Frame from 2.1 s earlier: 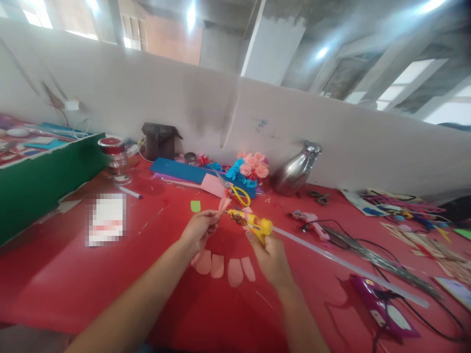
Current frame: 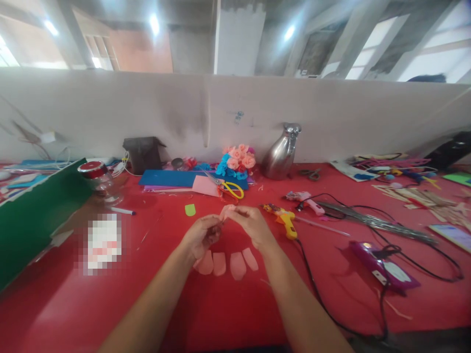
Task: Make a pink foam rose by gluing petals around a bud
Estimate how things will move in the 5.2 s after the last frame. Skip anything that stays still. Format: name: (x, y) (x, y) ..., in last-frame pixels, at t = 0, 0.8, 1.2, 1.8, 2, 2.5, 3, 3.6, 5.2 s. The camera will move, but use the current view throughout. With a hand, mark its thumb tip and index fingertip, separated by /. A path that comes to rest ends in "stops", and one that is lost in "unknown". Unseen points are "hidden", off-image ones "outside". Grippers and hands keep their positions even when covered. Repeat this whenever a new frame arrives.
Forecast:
pink foam rose bud: (227, 212) (228, 210) (224, 206) (227, 208) (226, 209) (224, 207) (222, 210) (225, 210) (217, 201)
left hand: (221, 221)/(221, 221) (224, 217)/(222, 221) (222, 215)/(220, 218) (223, 217)/(222, 223) (223, 218)/(224, 221) (222, 216)/(224, 215) (222, 217)/(225, 213) (224, 218)/(226, 218) (213, 213)/(213, 211)

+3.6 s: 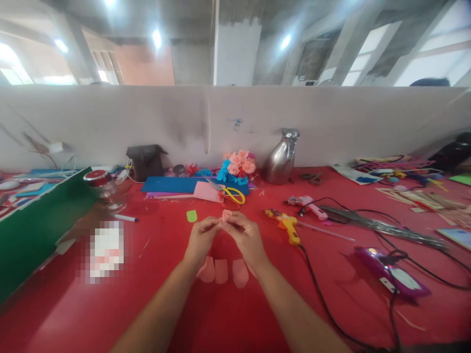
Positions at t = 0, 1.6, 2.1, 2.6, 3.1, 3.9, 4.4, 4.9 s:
yellow hot glue gun: (288, 224) hidden (261, 209) (245, 218) stops
pink foam rose bud: (226, 216) (217, 207) (212, 206) (213, 205) (214, 205) stops
left hand: (225, 224)/(227, 224) (214, 220)/(214, 217) (209, 218)/(207, 215) (210, 217)/(209, 216) (211, 217)/(210, 216) stops

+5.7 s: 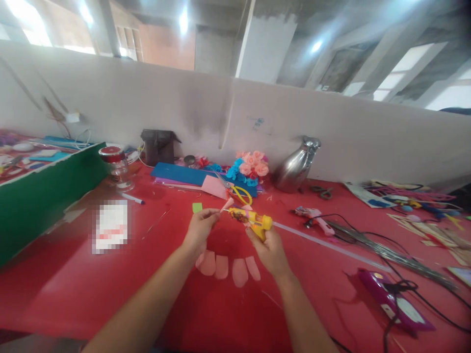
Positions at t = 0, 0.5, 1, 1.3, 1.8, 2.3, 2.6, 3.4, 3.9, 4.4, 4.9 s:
yellow hot glue gun: (256, 221) (267, 218) (285, 227) (288, 233) stops
pink foam rose bud: (227, 204) (227, 203) (227, 214) (223, 198) (226, 202) (227, 204) (226, 204) (206, 213) (207, 212) (195, 223) (190, 225)
pink foam petal: (208, 264) (208, 264) (208, 264) (208, 264) (208, 264) (208, 264) (199, 259) (198, 255) (196, 254) (200, 252) (202, 251)
left hand: (222, 213)/(222, 212) (224, 212)/(221, 212) (227, 214)/(225, 214) (223, 212)/(220, 210) (224, 214)/(222, 216) (224, 215)/(222, 217) (224, 214)/(221, 217) (202, 224)/(200, 227) (203, 224)/(201, 227) (197, 239)/(194, 243) (190, 241)/(188, 244)
right hand: (248, 227)/(249, 221) (257, 222)/(258, 221) (286, 229)/(290, 237) (254, 226)/(255, 229) (221, 269)/(218, 267) (215, 264)/(212, 271) (213, 262)/(210, 270) (208, 255)/(209, 258) (205, 259)/(201, 260) (204, 252)/(199, 252) (212, 242)/(211, 243)

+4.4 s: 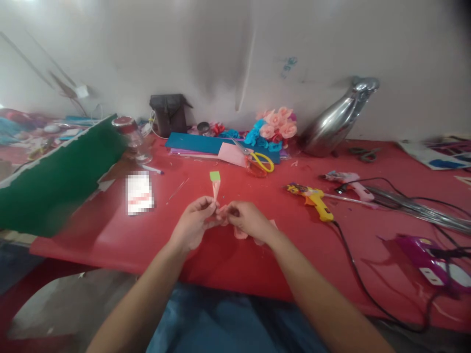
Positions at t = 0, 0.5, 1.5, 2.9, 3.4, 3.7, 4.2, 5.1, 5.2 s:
pink foam rose bud: (216, 189) (210, 191) (235, 165) (229, 173) (223, 172) stops
pink foam petal: (223, 214) (225, 213) (266, 186) (266, 190) (263, 185) (263, 185) (264, 187) (258, 188) (257, 189)
left hand: (219, 204)/(216, 208) (212, 206)/(210, 209) (259, 181)/(252, 184) (252, 192)/(251, 191) (248, 189)/(249, 190) (249, 189)/(250, 190) (253, 190)/(253, 189) (247, 187)/(248, 189) (247, 188)/(247, 189)
right hand: (226, 216)/(221, 216) (233, 207)/(232, 209) (267, 182)/(257, 186) (254, 196)/(251, 194) (257, 196)/(252, 192) (256, 195)/(252, 192) (255, 192)/(252, 188) (253, 194)/(249, 187) (252, 195)/(248, 187)

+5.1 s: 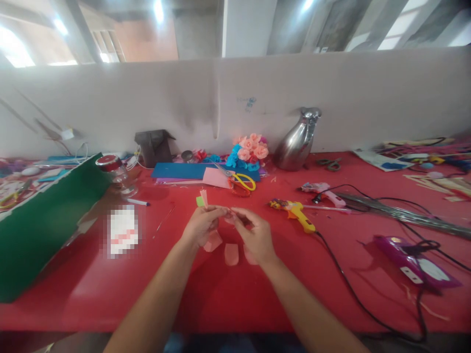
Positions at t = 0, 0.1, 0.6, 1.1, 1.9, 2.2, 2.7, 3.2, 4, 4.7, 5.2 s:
yellow hot glue gun: (297, 212) (297, 212) (297, 212) (297, 212) (297, 212) (297, 212) (297, 212) (297, 212) (295, 212) (285, 204) (257, 217)
pink foam rose bud: (204, 198) (206, 198) (209, 200) (209, 200) (197, 227) (199, 226) (208, 225) (215, 198) (213, 208) stops
pink foam petal: (229, 215) (229, 216) (229, 219) (227, 219) (219, 235) (217, 237) (233, 219) (233, 219) (231, 222) (225, 221) (224, 223)
left hand: (228, 210)/(229, 212) (228, 211)/(229, 212) (233, 215)/(230, 216) (230, 216)/(228, 217) (204, 247)/(207, 251) (204, 243)/(208, 240) (209, 241)/(211, 240) (241, 213)/(237, 213) (229, 216)/(229, 215) (219, 217)/(220, 217) (218, 219)/(220, 219)
right hand: (234, 217)/(230, 210) (233, 217)/(230, 210) (233, 219)/(228, 213) (232, 219)/(228, 213) (221, 228)/(219, 232) (220, 234)/(216, 237) (239, 213)/(236, 215) (239, 212)/(235, 214) (300, 222)/(299, 218) (281, 200)/(280, 204) (253, 225)/(261, 236)

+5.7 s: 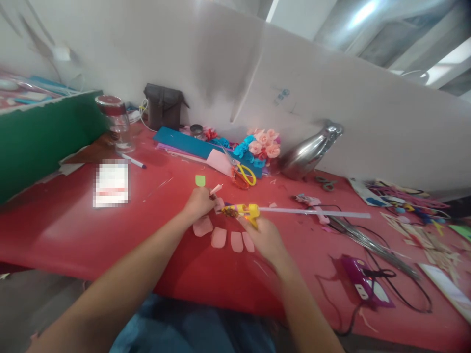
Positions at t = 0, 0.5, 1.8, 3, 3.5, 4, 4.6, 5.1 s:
yellow hot glue gun: (247, 212) (246, 212) (254, 209) (258, 205) (262, 203) (280, 209) (286, 213) (286, 213)
pink foam rose bud: (216, 190) (216, 191) (216, 191) (216, 191) (217, 192) (220, 189) (227, 200) (233, 190)
pink foam petal: (219, 205) (218, 205) (219, 206) (220, 206) (220, 207) (223, 201) (231, 210) (251, 193)
left hand: (216, 202)/(215, 202) (214, 203)/(216, 203) (213, 205)/(215, 203) (213, 204)/(215, 203) (213, 203)/(215, 203) (217, 199)/(217, 201) (228, 208)/(232, 199) (230, 193)/(235, 198)
right hand: (240, 216)/(246, 228) (240, 216)/(244, 225) (248, 211)/(252, 222) (253, 208)/(256, 219) (255, 207)/(258, 221) (282, 202)/(286, 208) (234, 202)/(230, 204) (259, 187)/(253, 188)

